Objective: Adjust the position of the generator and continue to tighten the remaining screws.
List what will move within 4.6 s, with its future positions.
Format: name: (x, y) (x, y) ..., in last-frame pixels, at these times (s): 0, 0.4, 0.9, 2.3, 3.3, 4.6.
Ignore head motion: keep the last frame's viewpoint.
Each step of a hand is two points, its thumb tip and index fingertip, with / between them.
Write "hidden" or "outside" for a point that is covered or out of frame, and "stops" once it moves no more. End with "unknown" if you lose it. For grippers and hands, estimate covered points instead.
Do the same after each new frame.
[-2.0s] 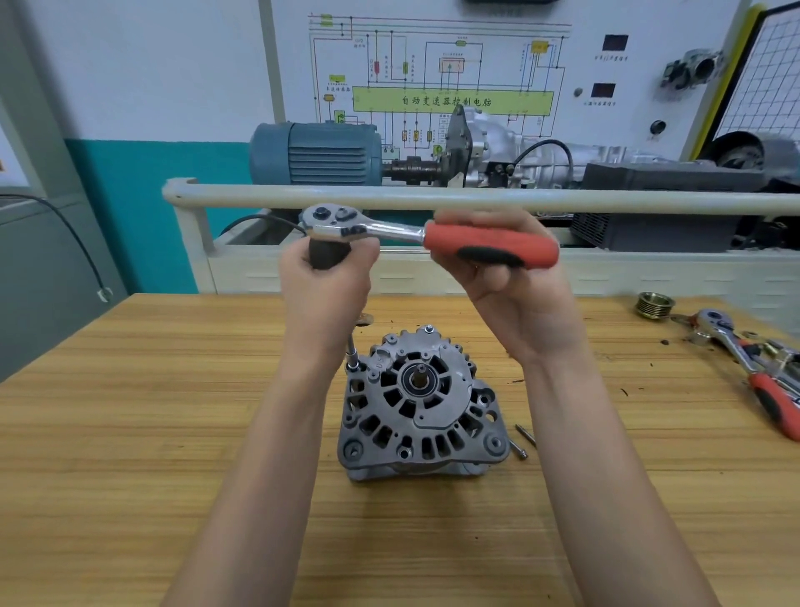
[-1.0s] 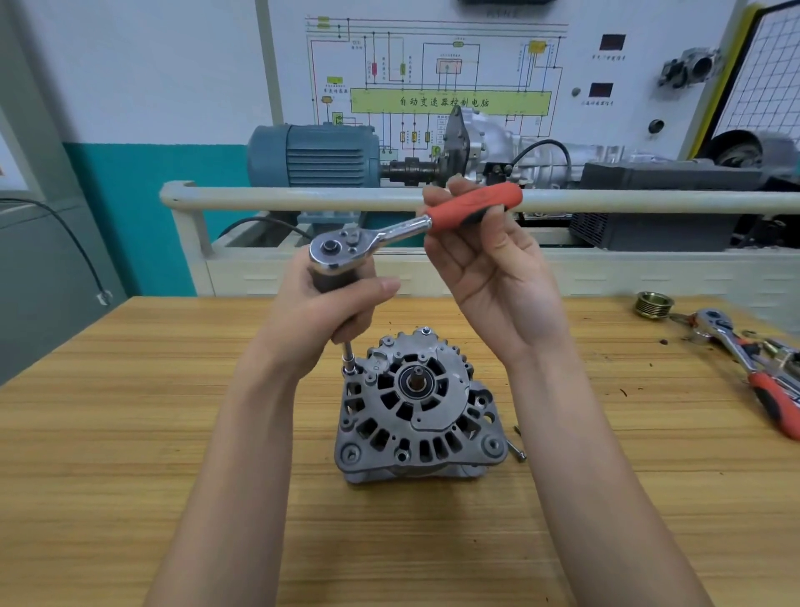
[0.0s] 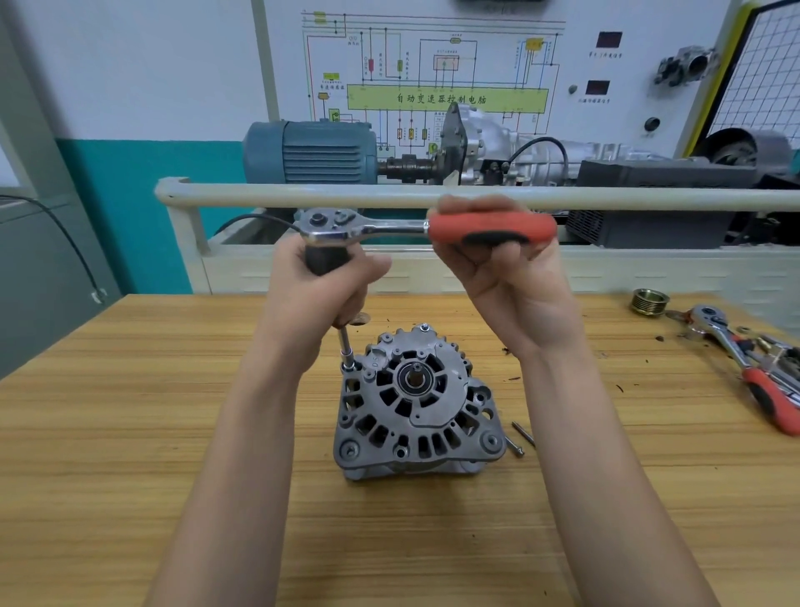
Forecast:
left hand: (390, 265)/(355, 289) (367, 239)/(345, 270) (401, 262)/(364, 297) (369, 243)/(343, 276) (387, 256)/(348, 284) (369, 240)/(346, 267)
right hand: (495, 229)/(460, 194) (482, 256)/(455, 208) (480, 203)/(442, 180) (485, 257)/(453, 206) (478, 210)/(441, 181) (478, 252)/(451, 202)

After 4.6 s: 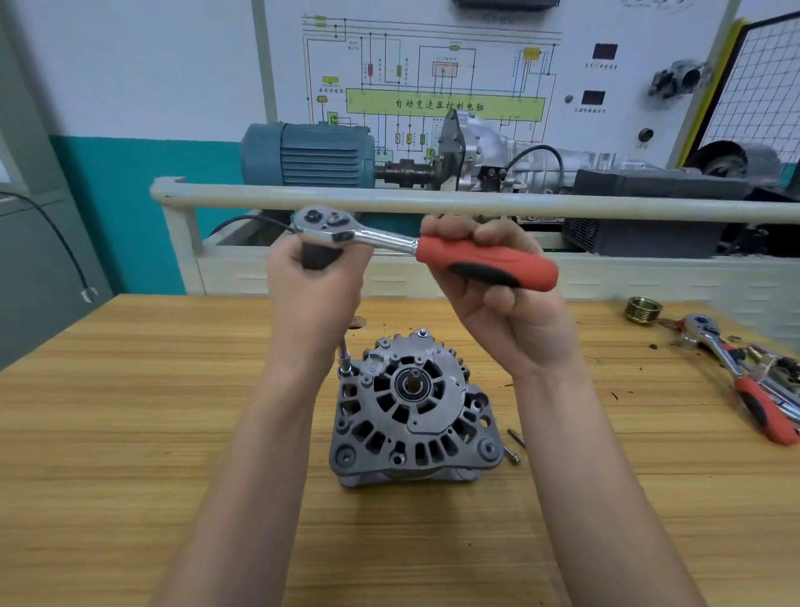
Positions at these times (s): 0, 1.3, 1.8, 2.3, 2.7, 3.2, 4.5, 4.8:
left hand: (369, 246)/(347, 272) (383, 252)/(353, 279) (364, 239)/(346, 268) (363, 235)/(342, 273) (389, 279)/(352, 304) (394, 281)/(366, 302) (389, 262)/(352, 289) (378, 243)/(353, 281)
right hand: (482, 261)/(456, 210) (496, 238)/(450, 202) (481, 251)/(438, 207) (486, 285)/(452, 224) (480, 209)/(431, 189) (487, 212)/(436, 188) (481, 212)/(435, 190) (498, 258)/(457, 210)

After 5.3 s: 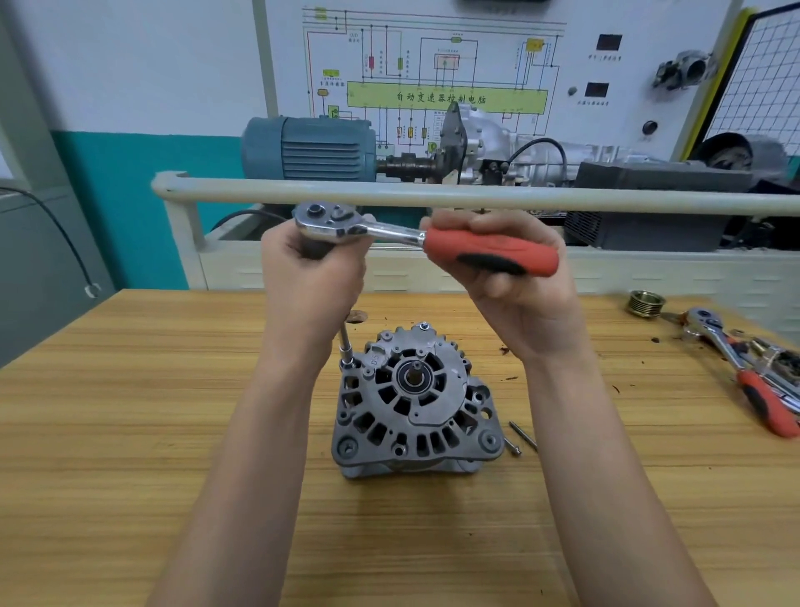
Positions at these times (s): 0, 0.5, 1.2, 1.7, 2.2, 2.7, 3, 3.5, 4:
left hand: (373, 225)/(348, 264) (380, 241)/(351, 266) (374, 237)/(338, 270) (383, 242)/(352, 274) (392, 252)/(359, 282) (402, 272)/(367, 296) (371, 234)/(353, 264) (371, 234)/(348, 267) (378, 232)/(356, 269)
right hand: (487, 256)/(459, 205) (488, 237)/(457, 196) (503, 266)/(473, 209) (499, 238)/(469, 195) (484, 204)/(444, 184) (482, 203)/(440, 185) (488, 261)/(471, 210) (498, 244)/(464, 199) (499, 219)/(454, 185)

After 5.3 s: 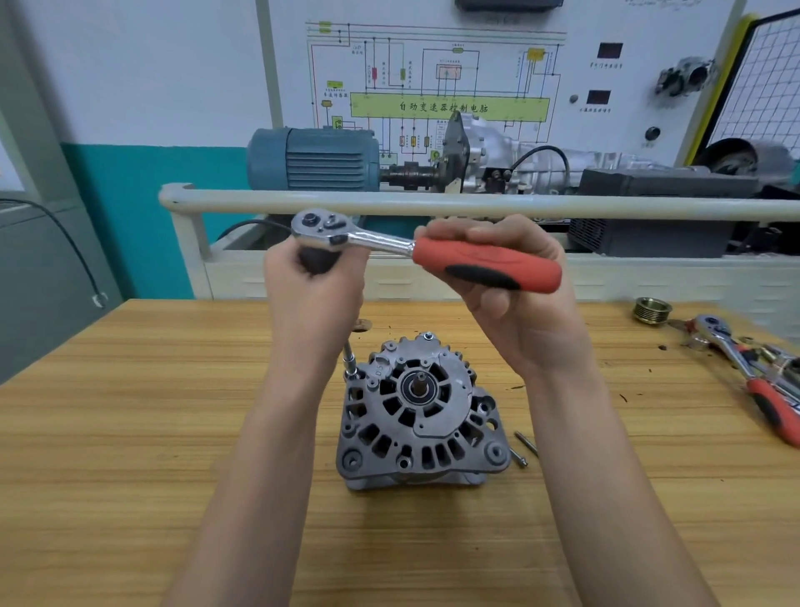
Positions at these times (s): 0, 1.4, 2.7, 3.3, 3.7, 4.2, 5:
red-handled ratchet wrench with socket extension: (378, 242) (400, 228) (398, 230) (393, 234) (399, 221) (383, 224) (404, 230)
left hand: (366, 237)/(345, 276) (402, 277)/(374, 303) (400, 277)/(370, 304) (392, 267)/(358, 299) (397, 250)/(373, 282) (379, 238)/(363, 275) (409, 281)/(379, 310)
right hand: (503, 268)/(469, 217) (489, 214)/(449, 193) (490, 215)/(451, 192) (494, 215)/(454, 192) (498, 209)/(459, 189) (498, 224)/(463, 194) (501, 210)/(462, 190)

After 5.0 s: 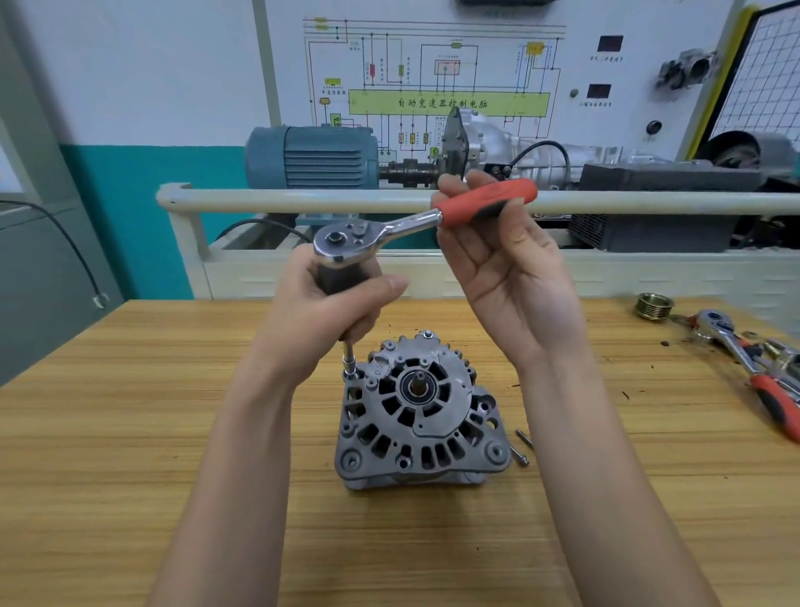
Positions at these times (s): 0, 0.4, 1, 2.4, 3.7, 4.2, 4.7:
red-handled ratchet wrench with socket extension: (400, 228) (393, 220) (393, 216) (387, 219) (156, 62) (167, 184) (163, 200)
left hand: (405, 281)/(376, 310) (390, 252)/(361, 285) (390, 250)/(364, 286) (363, 220)/(342, 267) (201, 87)/(197, 175) (233, 207)/(225, 251) (232, 226)/(219, 267)
right hand: (499, 207)/(459, 187) (505, 211)/(469, 187) (504, 205)/(469, 181) (528, 233)/(492, 183) (378, 370)/(352, 394) (416, 386)/(397, 404) (425, 382)/(404, 390)

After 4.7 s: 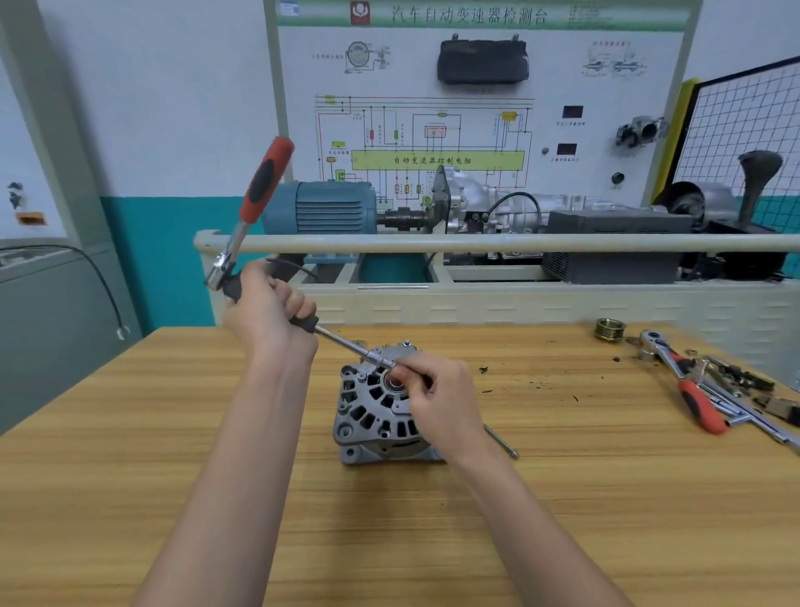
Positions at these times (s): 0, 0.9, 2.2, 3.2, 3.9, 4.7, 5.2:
red-handled ratchet wrench with socket extension: (234, 247) (172, 289) (246, 278) (340, 242) (398, 232) (446, 250) (463, 264)
gray metal generator (alternator): (392, 408) (392, 408) (392, 408) (394, 432) stops
long metal bolt: (402, 373) (426, 382) (483, 432) stops
left hand: (272, 262)/(265, 285) (236, 261)/(225, 279) (306, 267)/(301, 297) (388, 251)/(383, 276) (438, 271)/(415, 286) (442, 284)/(420, 292) (452, 295)/(432, 307)
right hand: (398, 369)/(383, 375) (423, 380)/(415, 374) (422, 348)/(425, 337) (384, 388)/(394, 355) (385, 387)/(397, 356) (474, 232)/(480, 222) (506, 254)/(487, 236)

